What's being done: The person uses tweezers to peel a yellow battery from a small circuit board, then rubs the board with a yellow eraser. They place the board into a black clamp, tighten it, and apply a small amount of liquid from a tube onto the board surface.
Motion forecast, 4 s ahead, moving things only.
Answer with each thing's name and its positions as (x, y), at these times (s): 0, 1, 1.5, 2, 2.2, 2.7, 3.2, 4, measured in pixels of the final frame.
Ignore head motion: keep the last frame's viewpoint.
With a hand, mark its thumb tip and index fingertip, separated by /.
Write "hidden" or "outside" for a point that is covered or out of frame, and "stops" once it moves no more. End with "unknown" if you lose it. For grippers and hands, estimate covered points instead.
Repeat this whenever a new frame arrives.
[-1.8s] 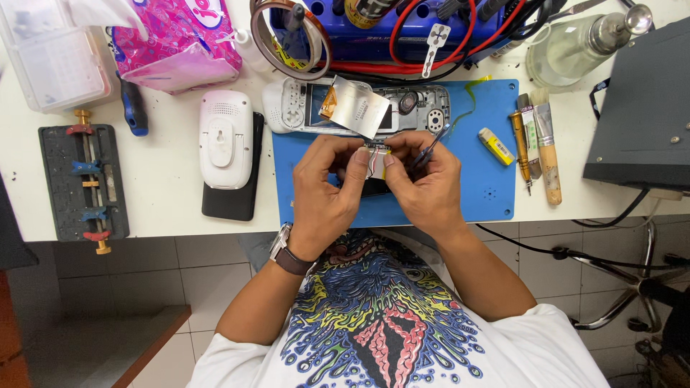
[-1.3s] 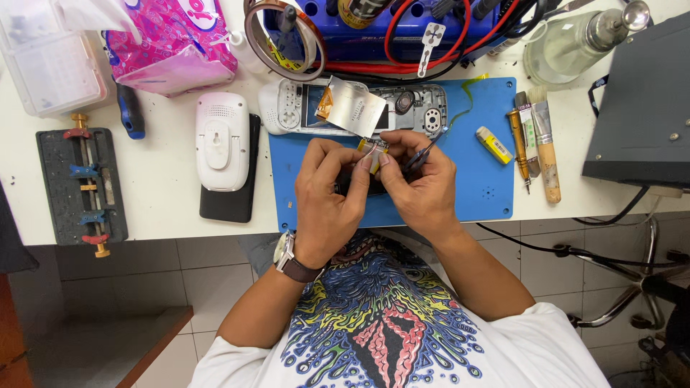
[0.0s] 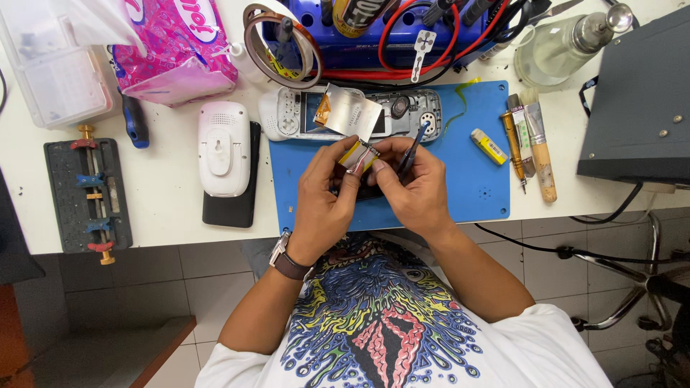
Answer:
small yellow and silver battery: (359, 158) (356, 162) (363, 168) (364, 171) (368, 174) (402, 179) (429, 120) (422, 124)
dark blue tweezers: (411, 154) (404, 147) (406, 140) (408, 144) (416, 147) (462, 166) (451, 154) (455, 121)
left hand: (355, 165)/(357, 136) (350, 168)/(356, 139) (355, 172)/(364, 146) (358, 175)/(367, 149) (361, 178)/(371, 151) (386, 169)/(403, 159) (404, 175)/(405, 146) (422, 175)/(427, 158)
right hand: (376, 161)/(376, 149) (380, 147)/(375, 141) (374, 154)/(375, 159) (376, 158)/(377, 164) (384, 160)/(387, 165) (416, 172)/(418, 165) (441, 131)/(443, 130) (464, 131)/(459, 119)

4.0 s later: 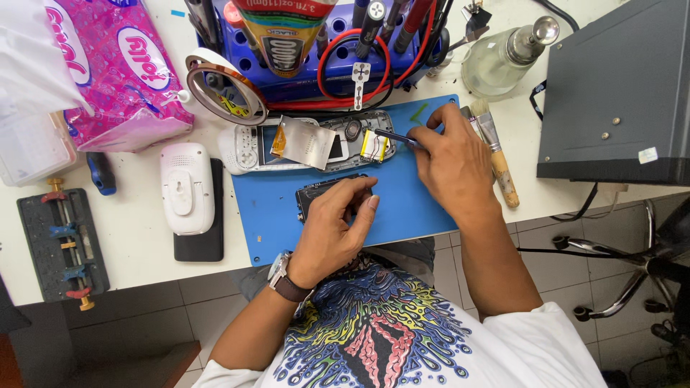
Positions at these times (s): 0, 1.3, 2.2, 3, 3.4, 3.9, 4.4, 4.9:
dark blue tweezers: (403, 139) (348, 218) (434, 155) (426, 161) stops
yellow eraser: (443, 159) (443, 159) (437, 160) (377, 195) (386, 186) (377, 194) (371, 194) (364, 211)
left hand: (372, 196)/(377, 179) (281, 220)/(282, 198) (359, 205)/(351, 187) (358, 204)/(363, 190) (350, 213)/(344, 192) (340, 222)/(345, 203) (342, 224)/(348, 212) (343, 225)/(349, 211)
right hand: (417, 145)/(411, 134) (337, 226)/(329, 219) (439, 165)/(445, 150) (414, 170)/(418, 157) (379, 189)/(379, 177) (369, 199)/(370, 179) (366, 201)/(365, 190) (359, 208)/(360, 197)

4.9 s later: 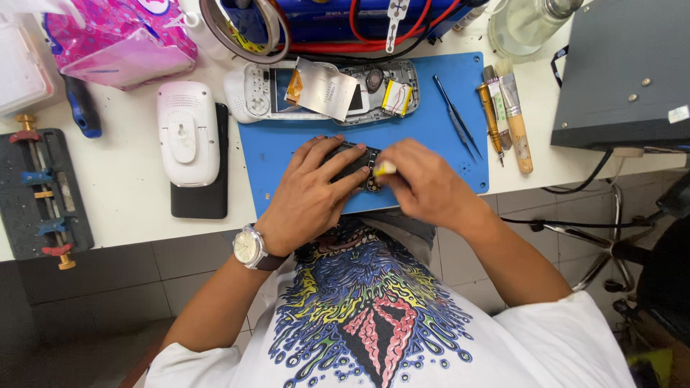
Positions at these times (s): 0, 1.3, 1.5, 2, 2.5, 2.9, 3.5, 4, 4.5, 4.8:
yellow eraser: (385, 169) (391, 150) (388, 168) (386, 172) (388, 166) (387, 171) (389, 176) (382, 184) (389, 187) (387, 192)
left hand: (361, 183)/(368, 169) (357, 183)/(363, 154) (355, 181)/(362, 156) (354, 181)/(362, 157) (353, 183)/(361, 158) (355, 184)/(363, 158) (355, 183)/(364, 156) (356, 183)/(363, 157) (356, 183)/(365, 156) (354, 184)/(362, 140)
right hand: (379, 167)/(381, 154) (381, 156)/(381, 145) (376, 171)/(374, 160) (375, 173)/(375, 162) (377, 168)/(379, 156) (377, 176)/(374, 165) (376, 185)/(378, 174) (373, 184)/(370, 176) (379, 186)/(376, 184) (379, 186)/(373, 184)

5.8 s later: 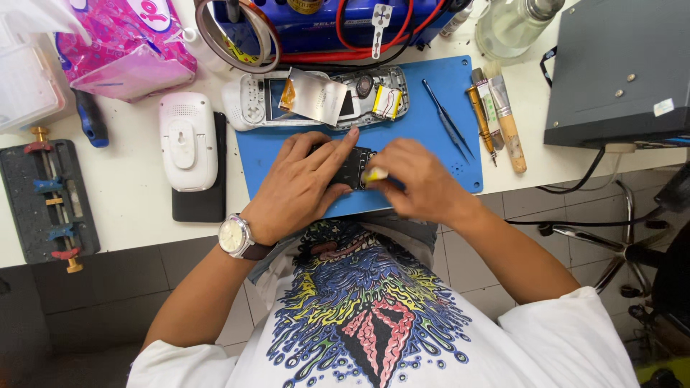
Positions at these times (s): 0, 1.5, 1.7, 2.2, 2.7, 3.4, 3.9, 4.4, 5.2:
yellow eraser: (375, 175) (414, 145) (415, 141) (429, 110) (417, 93) stops
black circuit board: (346, 167) (350, 176) (344, 171) (346, 172) (353, 155) (352, 156) (347, 161) stops
left hand: (349, 186)/(354, 129) (360, 202)/(356, 169) (351, 188)/(358, 153) (348, 196)/(357, 154) (337, 146)/(355, 146) (312, 151)/(338, 138) (299, 151)/(324, 133) (296, 148)/(320, 129) (306, 155)/(321, 129)
right hand: (368, 181)/(365, 171) (403, 147)/(410, 136) (399, 143)/(404, 134) (420, 124)/(437, 92) (420, 106)/(438, 91) (368, 176)/(368, 122) (365, 184)/(366, 120) stops

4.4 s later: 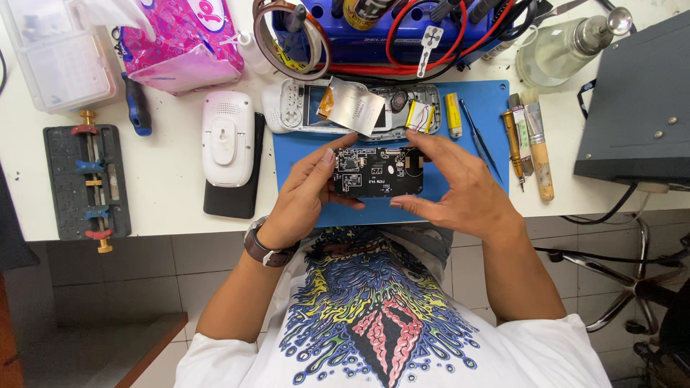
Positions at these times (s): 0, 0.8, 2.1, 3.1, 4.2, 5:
black circuit board: (377, 172) (379, 173) (358, 174) (333, 161) (314, 79) (448, 126)
black clamp with red and blue jaws: (87, 182) (87, 182) (87, 182) (87, 182) (266, 67) (372, 176)
left hand: (329, 154)/(353, 137) (338, 162)/(354, 137) (307, 168)/(335, 146) (290, 159)/(314, 138) (297, 112)/(246, 62) (369, 210)/(348, 139)
right hand: (393, 199)/(403, 130) (393, 200)/(404, 130) (373, 197)/(380, 135) (348, 185)/(340, 127) (308, 103)/(308, 93) (424, 166)/(462, 120)

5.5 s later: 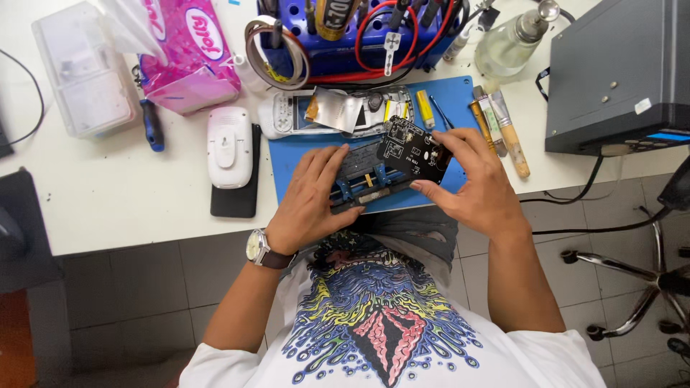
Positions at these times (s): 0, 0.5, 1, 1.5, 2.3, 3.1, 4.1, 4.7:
black circuit board: (415, 151) (370, 179) (370, 182) (369, 182) (371, 154) (372, 170) (361, 185) (365, 179)
left hand: (359, 211)/(351, 146) (352, 218)/(333, 167) (352, 210)/(331, 156) (349, 212)/(328, 157) (346, 176)/(348, 174) (327, 206)/(322, 190) (324, 207)/(327, 187) (325, 211)/(330, 189)
right hand: (416, 180)/(431, 132) (358, 204)/(390, 176) (360, 202)/(393, 174) (366, 206)/(391, 170) (396, 173)/(398, 119) (403, 186)/(401, 177) (360, 221)/(377, 185) (365, 213)/(381, 184)

